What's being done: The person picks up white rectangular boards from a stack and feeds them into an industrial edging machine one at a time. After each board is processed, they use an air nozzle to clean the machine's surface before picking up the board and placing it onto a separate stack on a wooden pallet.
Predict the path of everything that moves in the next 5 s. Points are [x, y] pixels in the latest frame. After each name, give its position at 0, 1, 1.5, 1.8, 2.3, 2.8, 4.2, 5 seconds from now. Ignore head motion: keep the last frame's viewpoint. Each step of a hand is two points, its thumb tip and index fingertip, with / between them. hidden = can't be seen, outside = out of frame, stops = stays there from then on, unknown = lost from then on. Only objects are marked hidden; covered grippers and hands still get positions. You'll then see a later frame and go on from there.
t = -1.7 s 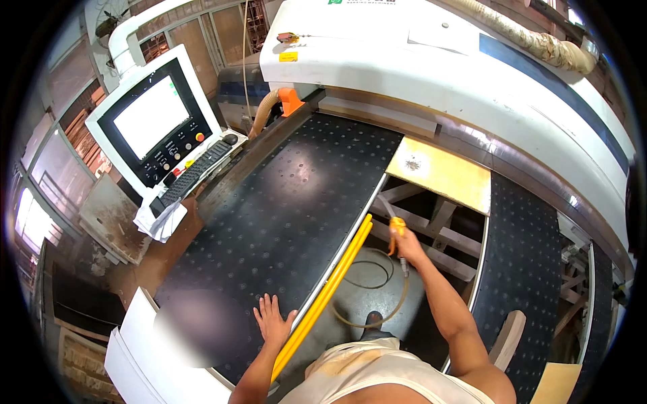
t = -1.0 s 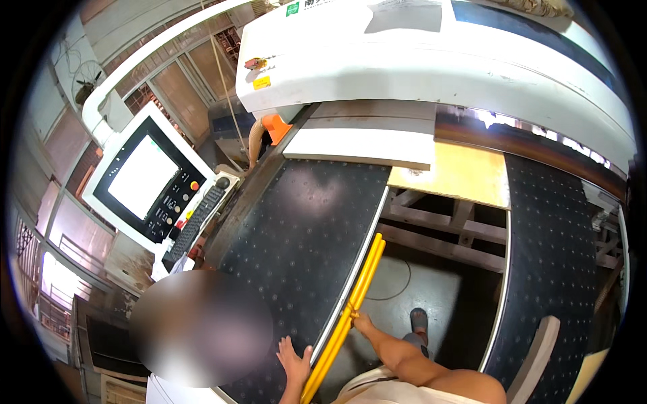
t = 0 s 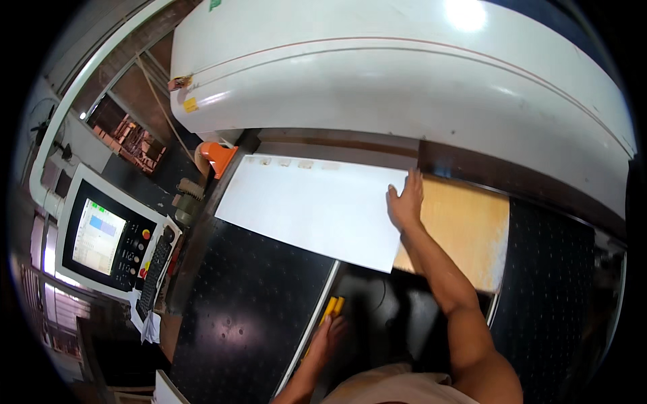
stack of white boards: [315, 205] [317, 218] [327, 225] [318, 233] [304, 236] [288, 285] [236, 401] outside
left hand: [327, 317]/[333, 312] [354, 286]/[354, 283] [336, 306]/[344, 302] [333, 317]/[338, 311] [338, 295]/[344, 292] [323, 356]/[329, 349] outside outside
right hand: [394, 187]/[413, 171] [376, 178]/[374, 168] [361, 199]/[360, 181] [369, 205]/[367, 193] [362, 206]/[369, 193] [363, 288]/[365, 261] [240, 354]/[242, 340] [206, 377]/[210, 364]

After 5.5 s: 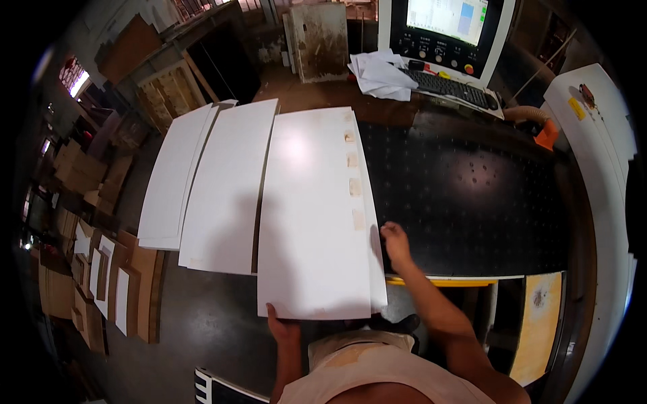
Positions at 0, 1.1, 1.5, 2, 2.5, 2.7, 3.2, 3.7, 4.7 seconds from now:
yellow air nozzle gun with hose: hidden hidden hidden [472, 304] [525, 273] [448, 302] [523, 279] [469, 287] [488, 290]
left hand: [268, 304]/[277, 292] [428, 294]/[419, 294] [416, 271]/[416, 279] [484, 286]/[476, 288] [390, 261]/[381, 243] [319, 220]/[304, 208] [291, 233]/[276, 221] [450, 265]/[449, 248] [507, 295]/[499, 295]
right hand: [380, 226]/[384, 220] [491, 314]/[491, 307] [531, 320]/[526, 317] [466, 309]/[469, 304] [520, 278]/[516, 283] [447, 307]/[447, 299] [514, 283]/[512, 283] [465, 283]/[465, 282] [568, 286]/[568, 290]

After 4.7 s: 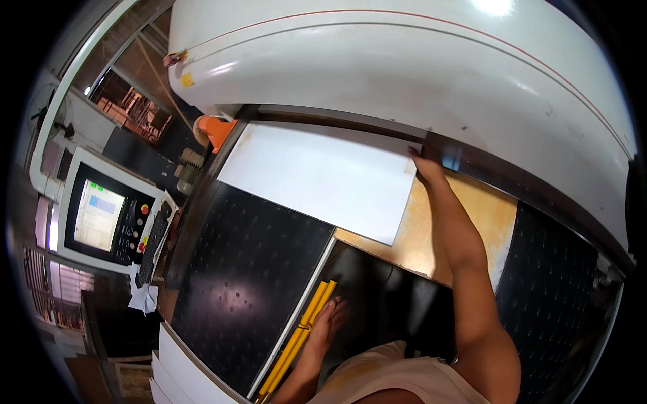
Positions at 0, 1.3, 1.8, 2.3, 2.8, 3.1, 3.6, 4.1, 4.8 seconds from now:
yellow air nozzle gun with hose: [306, 327] hidden hidden [326, 317] [346, 306] [294, 397] [307, 381] [458, 292] [341, 240]
stack of white boards: [321, 179] [240, 350] [229, 364] stops
left hand: [333, 301]/[340, 296] [293, 393]/[307, 389] outside outside [226, 402]/[217, 401] [214, 390]/[205, 394] [228, 366]/[212, 360] [234, 362]/[219, 353] [265, 374]/[250, 358]
right hand: [411, 149]/[423, 143] [316, 336]/[328, 329] [284, 353]/[293, 343] [325, 329]/[326, 310] [341, 305]/[341, 294] [297, 389]/[301, 375] [310, 383]/[326, 374] [451, 277]/[450, 287] [330, 238]/[341, 242]

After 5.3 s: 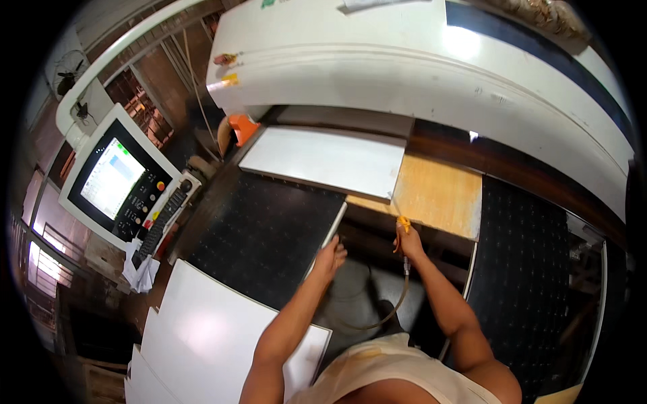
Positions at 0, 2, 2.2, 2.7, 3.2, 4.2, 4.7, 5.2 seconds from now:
yellow air nozzle gun with hose: [403, 224] [344, 246] [344, 246] hidden hidden hidden hidden hidden
stack of white boards: [326, 160] [347, 153] [346, 157] [320, 201] [285, 254] [227, 321] stops
left hand: [335, 236]/[340, 240] [356, 199]/[367, 200] [353, 206]/[365, 207] [348, 264]/[358, 264] [347, 307]/[349, 306] outside outside outside
right hand: [409, 219]/[405, 229] [389, 146]/[389, 147] [393, 159]/[393, 154] [396, 210]/[386, 193] [365, 234]/[352, 220] [248, 338]/[235, 325] outside/[192, 396] outside

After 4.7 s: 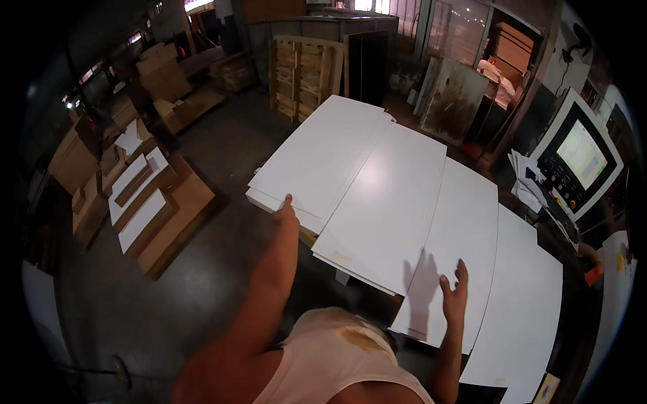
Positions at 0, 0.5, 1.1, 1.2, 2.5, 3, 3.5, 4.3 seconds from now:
stack of white boards: [318, 164] [296, 159] [252, 181] [246, 185] [130, 204] [118, 221] [130, 217] [134, 217]
left hand: [291, 195]/[282, 212] [256, 207]/[255, 204] [179, 219]/[191, 223] [178, 223]/[189, 228] [105, 234]/[109, 245] [99, 262]/[102, 273] [114, 251]/[118, 258] [119, 256]/[124, 257]
right hand: [443, 278]/[461, 261] [360, 221]/[377, 207] [334, 144]/[352, 144] [330, 144]/[346, 148] [184, 163]/[195, 170] [155, 199]/[163, 203] [158, 196]/[166, 197] [161, 205]/[163, 211]

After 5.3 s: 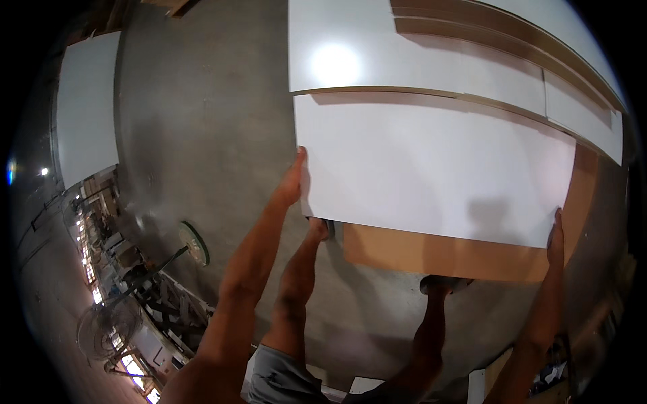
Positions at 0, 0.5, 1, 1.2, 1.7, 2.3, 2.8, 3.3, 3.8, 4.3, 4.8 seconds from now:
stack of white boards: [435, 167] [454, 171] [473, 182] stops
left hand: [300, 148]/[316, 157] [281, 144]/[296, 147] [244, 331]/[236, 324] [258, 357]/[247, 335] [420, 395]/[422, 363] outside outside outside outside outside outside
right hand: [560, 211]/[557, 207] [547, 198]/[542, 202] [387, 390]/[380, 385] outside unknown

